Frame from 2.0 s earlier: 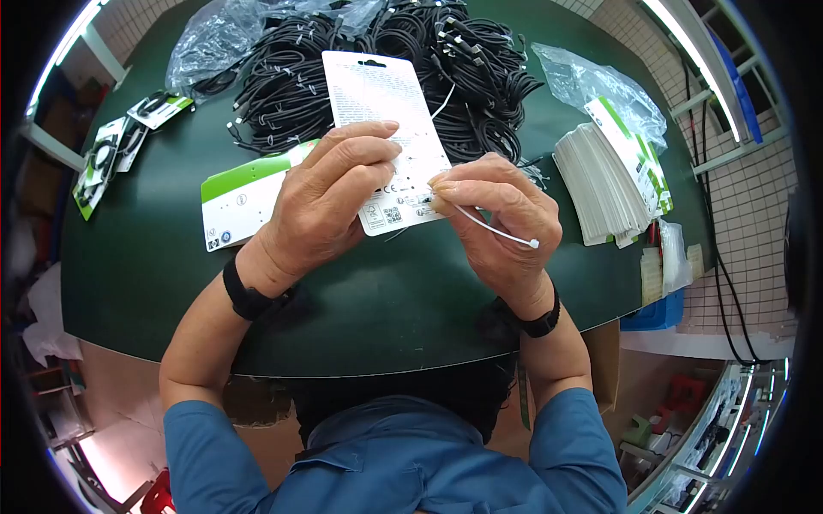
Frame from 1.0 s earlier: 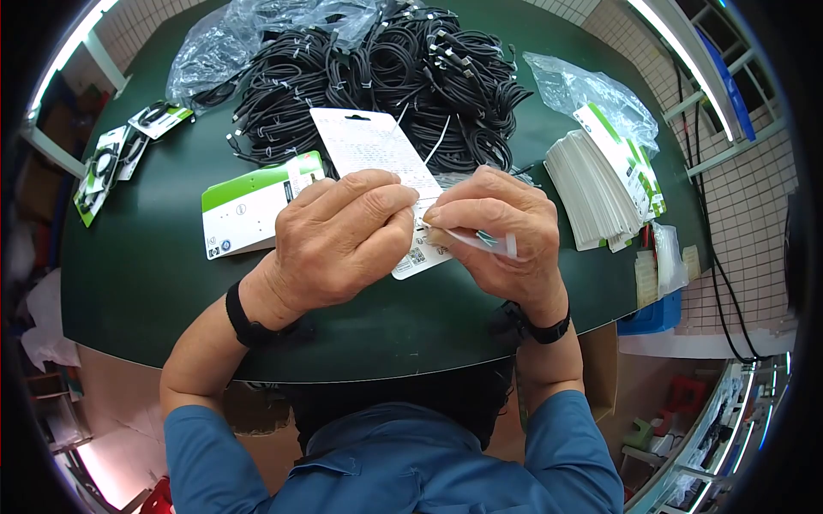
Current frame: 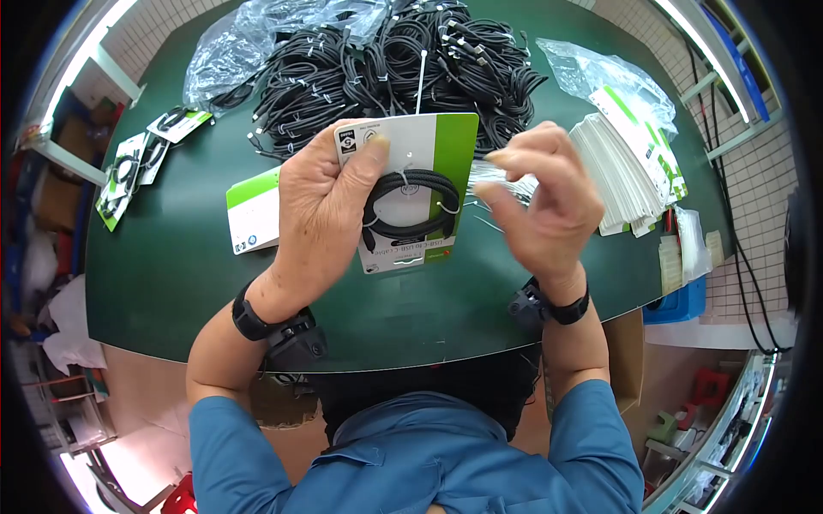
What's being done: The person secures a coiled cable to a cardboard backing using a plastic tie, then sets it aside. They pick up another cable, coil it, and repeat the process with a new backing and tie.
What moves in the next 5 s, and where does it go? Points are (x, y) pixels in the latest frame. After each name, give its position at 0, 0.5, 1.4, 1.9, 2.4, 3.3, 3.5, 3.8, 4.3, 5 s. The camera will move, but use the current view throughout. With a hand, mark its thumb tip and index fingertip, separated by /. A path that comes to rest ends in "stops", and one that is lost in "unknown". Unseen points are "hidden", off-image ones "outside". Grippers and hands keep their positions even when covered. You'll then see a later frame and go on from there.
green and white backing card: (409, 193) (414, 213) (397, 194) (401, 194) (410, 205) (419, 219) (419, 219) (419, 217) stops
coiled black cable: (409, 207) (407, 218) (399, 197) (403, 198) (407, 211) (419, 225) stops
white zip tie: (420, 90) (415, 191) (404, 211) (408, 205) (421, 251) (454, 184) (448, 182) (446, 180) (430, 210) (438, 213)
left hand: (382, 139)/(398, 132) (388, 146)/(409, 159) (367, 128)/(393, 134) (372, 131)/(394, 132) (383, 143)/(405, 146) (401, 160)/(415, 165) (403, 160)/(419, 165) (404, 162)/(416, 167) (402, 161)/(415, 163) (409, 168)/(418, 166)
right hand: (484, 177)/(502, 144) (429, 208)/(418, 201) (409, 251)/(415, 252) (407, 254)/(414, 252) (419, 231)/(398, 222) (438, 198)/(454, 189) (446, 173)/(452, 159) (441, 186)/(439, 172) (437, 206)/(436, 201) (439, 197)/(435, 187)

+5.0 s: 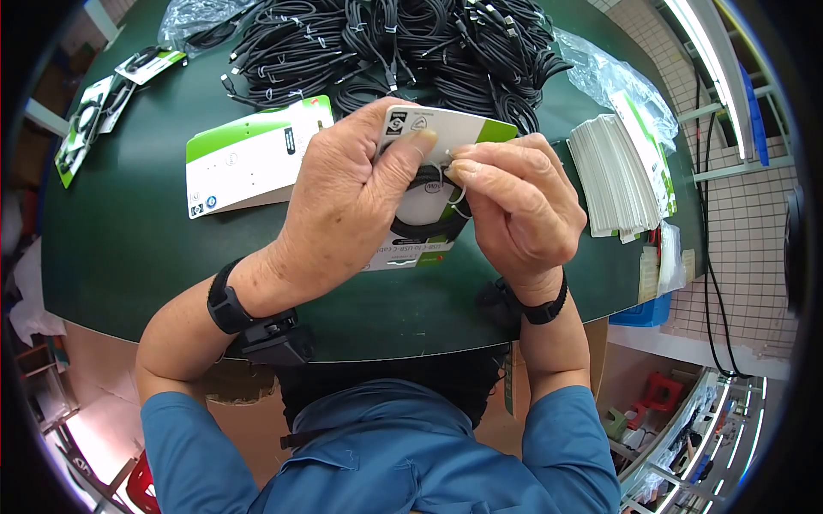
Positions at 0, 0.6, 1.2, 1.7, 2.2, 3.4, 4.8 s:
green and white backing card: (431, 190) (420, 198) (439, 214) (440, 219) (442, 217) (408, 171) (157, 15)
coiled black cable: (428, 206) (425, 209) (437, 231) (436, 236) (441, 236) (406, 158) (149, 2)
left hand: (429, 135)/(437, 134) (431, 141)/(439, 139) (448, 160)/(452, 148) (448, 171)/(450, 153) (475, 208)/(462, 160) (411, 99)/(411, 83) (112, 36)/(135, 27)
right hand: (455, 175)/(460, 163) (460, 173)/(461, 154) (474, 155)/(454, 158) (470, 156)/(466, 161) (455, 152)/(461, 155) (438, 174)/(418, 144) (527, 108)/(485, 98)

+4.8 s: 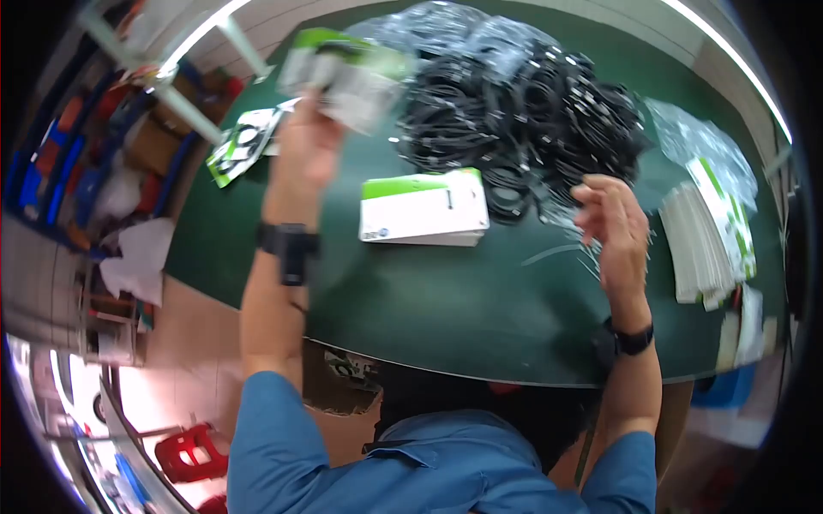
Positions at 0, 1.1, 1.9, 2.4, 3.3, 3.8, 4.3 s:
green and white backing card: (345, 80) (290, 136) stops
coiled black cable: (337, 67) (284, 140) stops
coiled black cable: (509, 203) (528, 183) (536, 225) (547, 226) (577, 192) (547, 209) (544, 246)
left hand: (306, 84)/(325, 83) (533, 182)/(531, 166) (558, 191)/(559, 192) (554, 192)/(557, 194) (566, 197)/(570, 196) (554, 190)/(559, 184) (540, 232)/(542, 229)
right hand: (612, 186)/(586, 179) (584, 211)/(586, 210) (563, 216)/(550, 205) (568, 223)/(559, 201) (615, 196)/(586, 189) (589, 199)/(560, 209) (564, 243)/(568, 269)

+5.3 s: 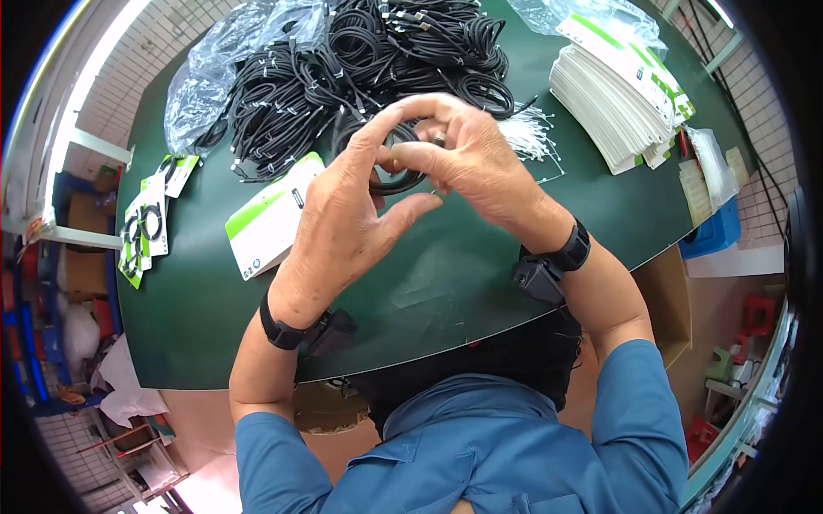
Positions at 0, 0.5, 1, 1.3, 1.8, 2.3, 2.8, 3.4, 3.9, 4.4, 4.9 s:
green and white backing card: (270, 221) (270, 221) (270, 221) (270, 221) (270, 221) (270, 221) (291, 210) (341, 214) (418, 181) (393, 187) (390, 195)
coiled black cable: (390, 157) (394, 169) (421, 186) (432, 182) (430, 191) (400, 148) (390, 173) (407, 117) (409, 122) (406, 111) (392, 124)
left hand: (420, 194)/(397, 107) (402, 183)/(402, 170) (419, 198)/(417, 183) (422, 208)/(425, 195) (421, 226)/(424, 210) (300, 225)/(281, 195) (292, 260)/(263, 189) (293, 242)/(299, 225) (396, 192)/(393, 184) (406, 197)/(430, 226) (374, 198)/(418, 200)
right hand: (394, 144)/(393, 149) (412, 156)/(398, 115) (427, 196)/(416, 177) (427, 207)/(411, 177) (441, 213)/(438, 190) (427, 181)/(425, 165) (413, 200)/(402, 185) (423, 149)/(418, 124) (414, 154)/(409, 135) (414, 144)/(414, 127) (410, 170)/(410, 156)

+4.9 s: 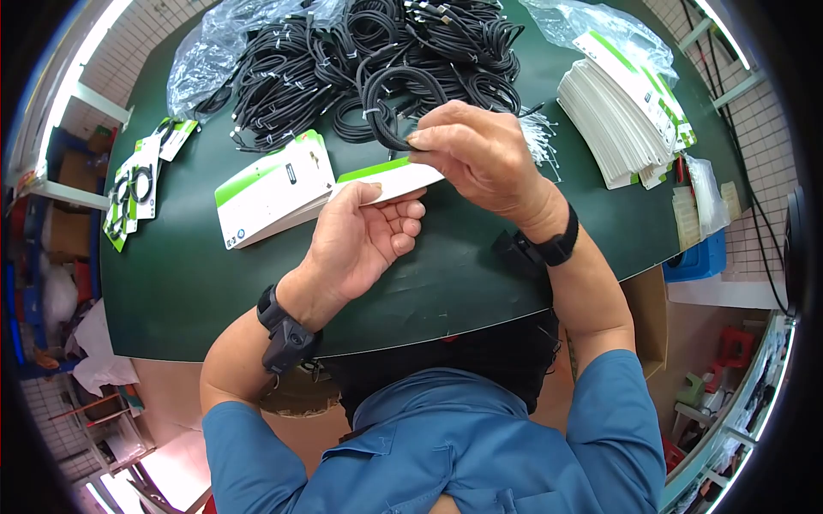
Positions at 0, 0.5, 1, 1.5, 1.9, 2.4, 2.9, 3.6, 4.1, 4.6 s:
green and white backing card: (392, 177) (400, 147) (386, 153) (373, 175) (372, 182) (375, 170) (312, 106) (316, 95) (369, 141) (429, 216)
coiled black cable: (405, 108) (413, 129) (401, 135) (381, 148) (382, 155) (379, 149) (280, 93) (277, 91) (346, 148) (464, 237)
white zip tie: (423, 186) (423, 186) (423, 186) (423, 186) (423, 186) (423, 186) (423, 186) (445, 87) (499, 67) (474, 84)
left hand: (374, 180)/(417, 187) (382, 164)/(423, 161) (388, 175)/(417, 169) (375, 149)/(388, 153) (380, 155)/(385, 154) (377, 156)/(380, 150) (280, 105)/(281, 102) (284, 103)/(287, 99) (332, 148)/(307, 125) (403, 227)/(416, 192)
right hand: (416, 155)/(419, 141) (436, 175)/(435, 155) (420, 181)/(414, 158) (400, 198)/(386, 175) (406, 201)/(390, 178) (396, 199)/(387, 176) (439, 176)/(433, 162) (451, 108)/(453, 105) (502, 67)/(485, 56) (465, 96)/(459, 88)

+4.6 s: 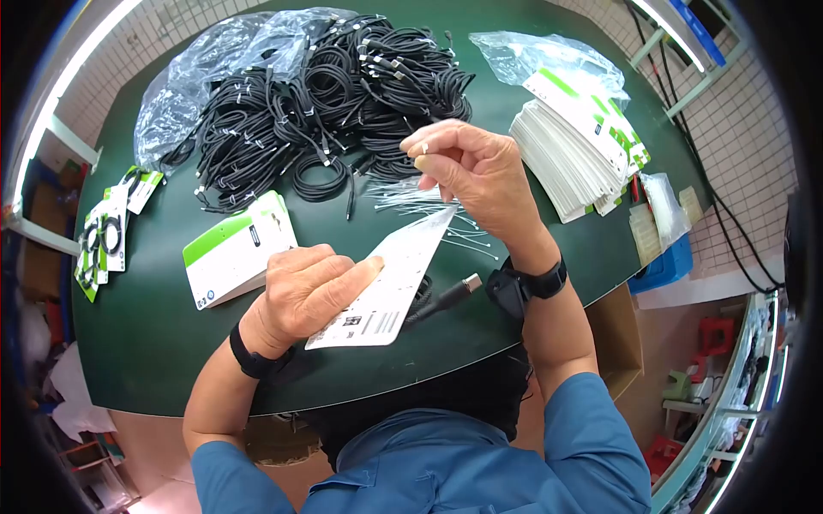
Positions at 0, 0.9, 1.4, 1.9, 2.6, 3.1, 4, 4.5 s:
green and white backing card: (386, 285) (408, 321) (404, 326) (406, 328) (405, 328) (311, 187) (308, 185) (301, 185)
coiled black cable: (422, 296) (476, 378) (477, 383) (479, 385) (483, 381) (298, 186) (303, 192) (295, 186)
white zip tie: (424, 150) (424, 223) (401, 259) (403, 256) (400, 278) (320, 262) (326, 262) (315, 286)
left hand: (364, 290)/(373, 258) (372, 319)/(400, 299) (374, 319)/(398, 298) (373, 323)/(403, 304) (380, 315)/(397, 300) (311, 209)/(295, 186) (301, 201)/(283, 182) (302, 203)/(290, 189)
right hand: (416, 160)/(410, 152) (410, 233)/(409, 220) (394, 278)/(394, 259) (395, 275)/(402, 253) (402, 295)/(400, 282) (381, 224)/(384, 220) (347, 262)/(330, 258) (334, 289)/(319, 295)

